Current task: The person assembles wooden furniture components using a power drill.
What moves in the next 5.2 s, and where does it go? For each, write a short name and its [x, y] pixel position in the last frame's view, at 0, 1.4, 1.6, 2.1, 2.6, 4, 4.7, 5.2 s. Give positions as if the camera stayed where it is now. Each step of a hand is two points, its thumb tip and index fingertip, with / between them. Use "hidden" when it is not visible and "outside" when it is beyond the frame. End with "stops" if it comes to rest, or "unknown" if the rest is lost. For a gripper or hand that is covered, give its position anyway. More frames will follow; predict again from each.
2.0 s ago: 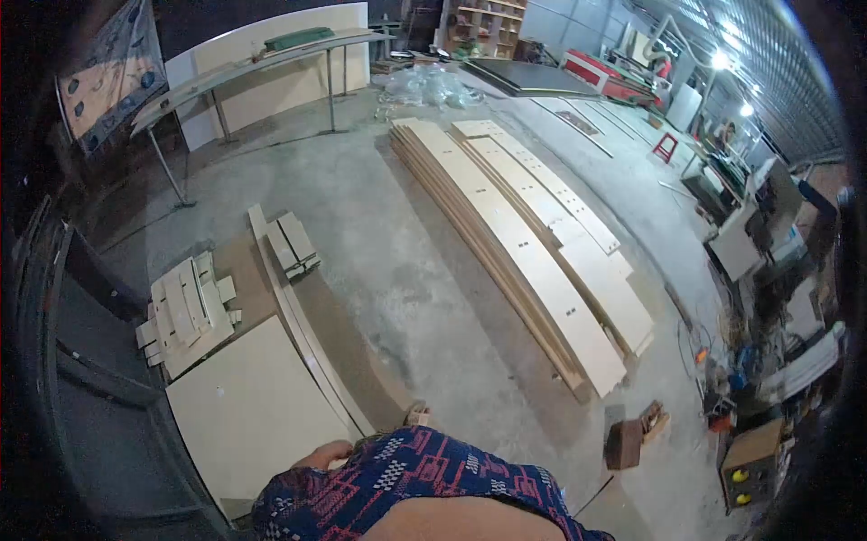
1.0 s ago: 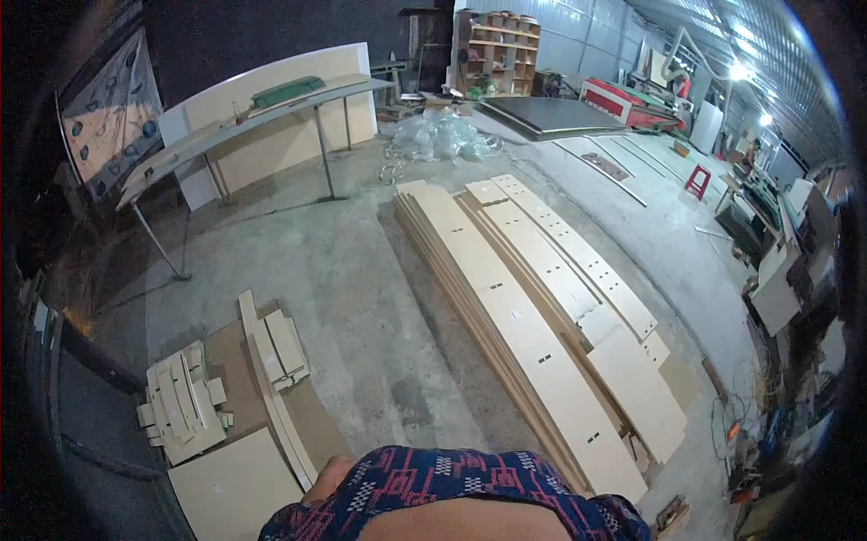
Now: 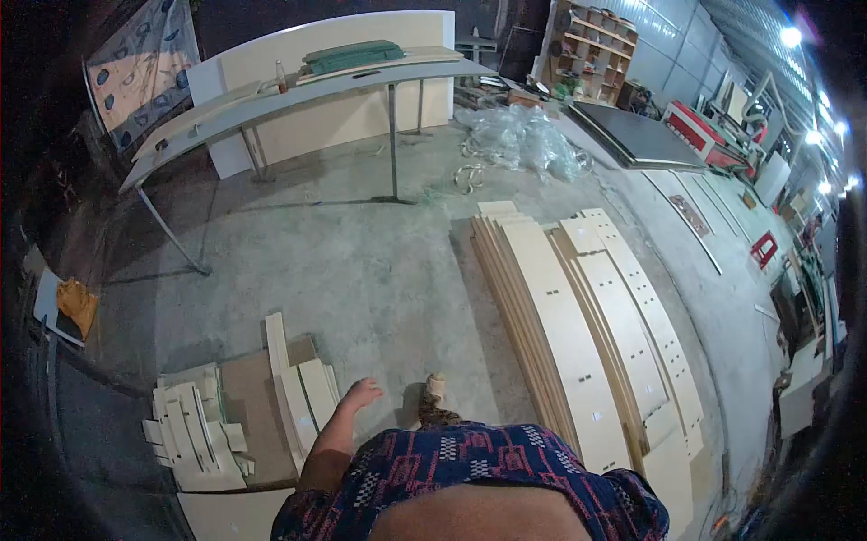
black and teal cordless drill: hidden [418, 86] [421, 72] [419, 58] [411, 51] [413, 57] [447, 54] [453, 56]
left hand: [382, 390]/[373, 383] [409, 94]/[420, 99] [419, 77]/[428, 81] [420, 57]/[426, 64] [413, 53]/[418, 58] [414, 58]/[416, 63] [447, 54]/[452, 59] [453, 59]/[457, 63]

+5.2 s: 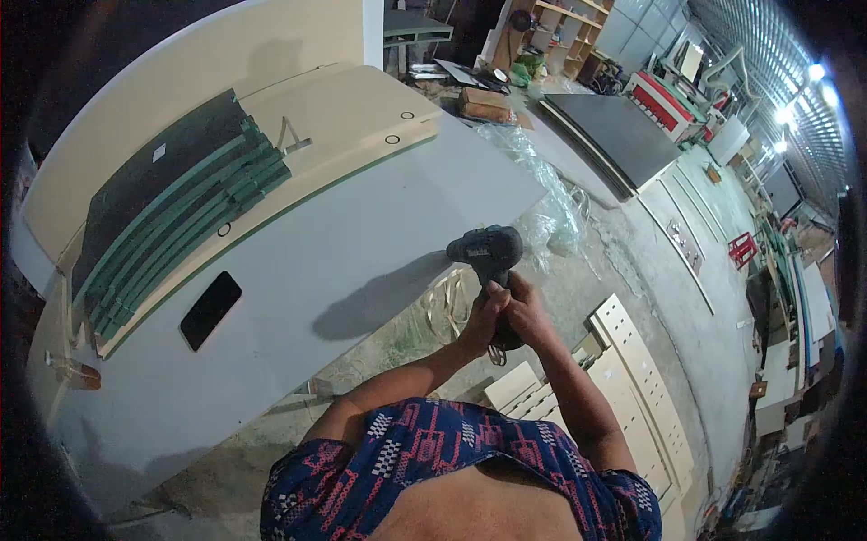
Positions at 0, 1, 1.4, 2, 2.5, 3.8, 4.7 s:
black and teal cordless drill: [493, 269] [493, 279] [544, 232] [573, 201] [571, 200] [529, 159] [516, 155]
left hand: [502, 294]/[506, 293] [431, 279]/[435, 280] [430, 281]/[435, 283] [432, 282]/[432, 280] [432, 282]/[432, 281] [413, 302]/[386, 284] [415, 304]/[385, 284]
right hand: [493, 285]/[493, 278] [480, 299]/[484, 289] [535, 247]/[540, 243] [565, 210]/[567, 210] [561, 207]/[564, 208] [520, 164]/[523, 168] [506, 160]/[511, 166]

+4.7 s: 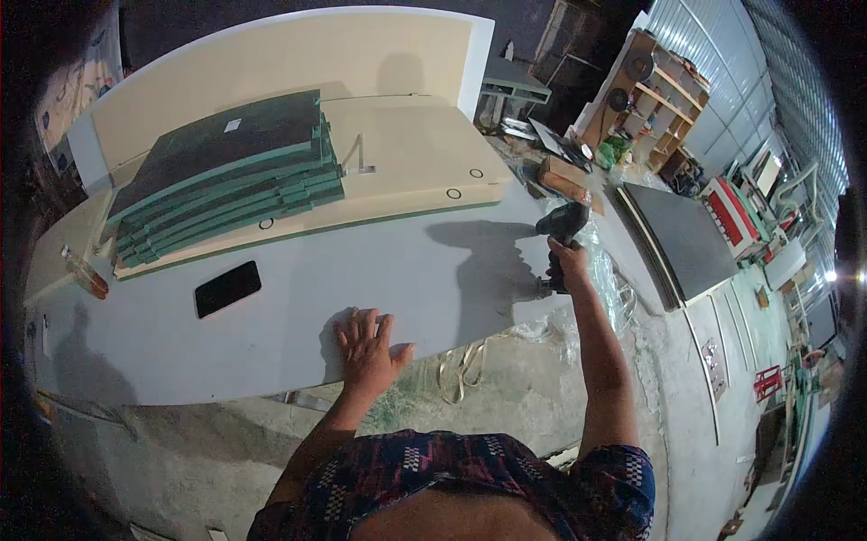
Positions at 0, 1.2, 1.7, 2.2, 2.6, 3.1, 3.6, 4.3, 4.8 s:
black and teal cordless drill: [562, 235] [549, 214] [480, 223] [481, 228] [475, 226] [469, 229] [409, 248] [370, 254] [367, 249]
left hand: [408, 348]/[388, 319] [414, 348]/[394, 315] [410, 350]/[388, 318] [414, 350]/[390, 318] [410, 348]/[389, 316] [410, 350]/[389, 319] [394, 324]/[376, 299] [373, 291]/[389, 295] [374, 285]/[392, 294]
right hand: [551, 238]/[554, 244] [536, 216]/[540, 224] [470, 228]/[477, 236] [468, 233]/[474, 241] [460, 234]/[468, 240] [455, 239]/[464, 244] [395, 258]/[405, 264] [357, 269]/[370, 270] [348, 267]/[366, 269]

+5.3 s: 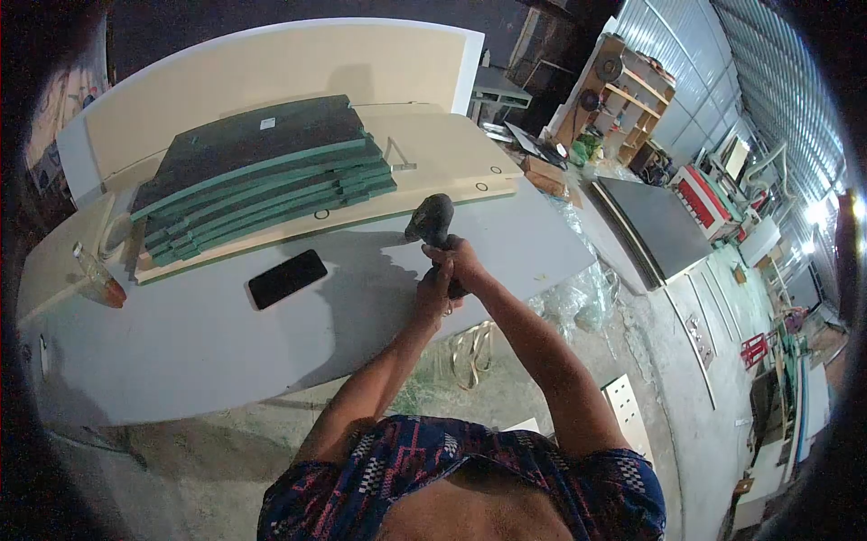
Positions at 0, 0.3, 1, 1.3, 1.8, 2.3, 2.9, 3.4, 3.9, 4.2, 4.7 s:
black and teal cordless drill: [433, 233] [431, 234] [375, 246] [374, 241] [374, 240] [371, 242] [372, 240] [372, 239] [407, 280] [442, 322] [454, 339]
left hand: [445, 260]/[454, 270] [444, 264]/[447, 280] [388, 273]/[400, 280] [384, 268]/[399, 282] [381, 272]/[398, 277] [381, 273]/[396, 280] [381, 274]/[397, 278] [382, 271]/[395, 274] [427, 322]/[419, 319] [465, 359]/[460, 355] [470, 368]/[470, 374]
right hand: [425, 250]/[435, 252] [423, 250]/[428, 255] [367, 270]/[380, 267] [365, 264]/[381, 259] [366, 263]/[381, 258] [363, 266]/[377, 262] [361, 263]/[380, 262] [362, 259]/[378, 259] [394, 300]/[404, 294] [434, 345]/[441, 333] [447, 365]/[454, 350]

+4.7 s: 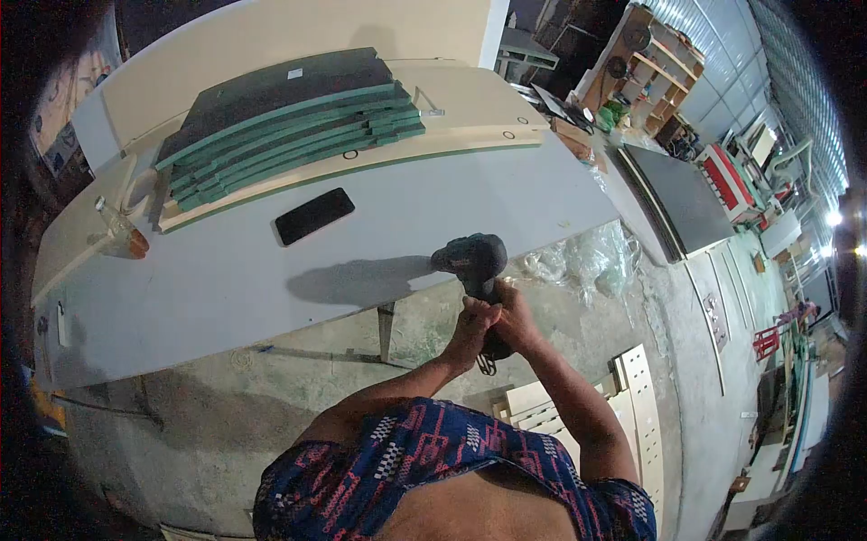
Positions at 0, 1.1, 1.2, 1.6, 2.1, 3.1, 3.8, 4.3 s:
black and teal cordless drill: [477, 276] [490, 283] [489, 281] [475, 258] [524, 230] [646, 222] [695, 254] [709, 249]
left hand: [492, 306]/[492, 313] [496, 304]/[505, 298] [494, 303]/[505, 297] [485, 282]/[489, 281] [528, 257]/[520, 262] [641, 244]/[639, 247] [694, 264]/[694, 263] [713, 256]/[710, 258]
right hand: [470, 300]/[477, 288] [484, 307]/[489, 296] [481, 306]/[488, 292] [470, 282]/[478, 276] [517, 247]/[524, 242] [649, 231]/[652, 223] [690, 256]/[690, 254] [705, 253]/[704, 253]

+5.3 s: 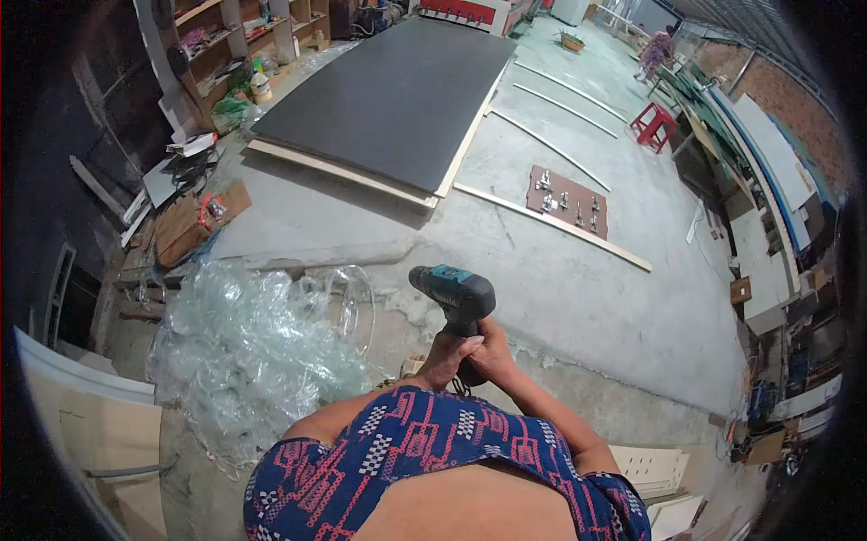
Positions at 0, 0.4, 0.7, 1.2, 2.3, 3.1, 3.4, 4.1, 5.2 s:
black and teal cordless drill: [459, 307] [462, 234] [454, 205] [529, 161] [487, 131] [449, 125] [469, 138] [460, 166] [448, 177]
left hand: [479, 340]/[477, 332] [481, 258]/[482, 255] [471, 231]/[476, 232] [546, 178]/[553, 185] [515, 141]/[511, 144] [486, 135]/[476, 138] [489, 224]/[469, 223] [474, 286]/[447, 287] [467, 272]/[439, 279]
right hand: [460, 338]/[460, 312] [463, 261]/[463, 239] [459, 227]/[458, 216] [534, 176]/[531, 170] [495, 145]/[493, 144] [461, 132]/[457, 130] [474, 147]/[474, 144] [457, 173]/[462, 173] [447, 184]/[453, 182]

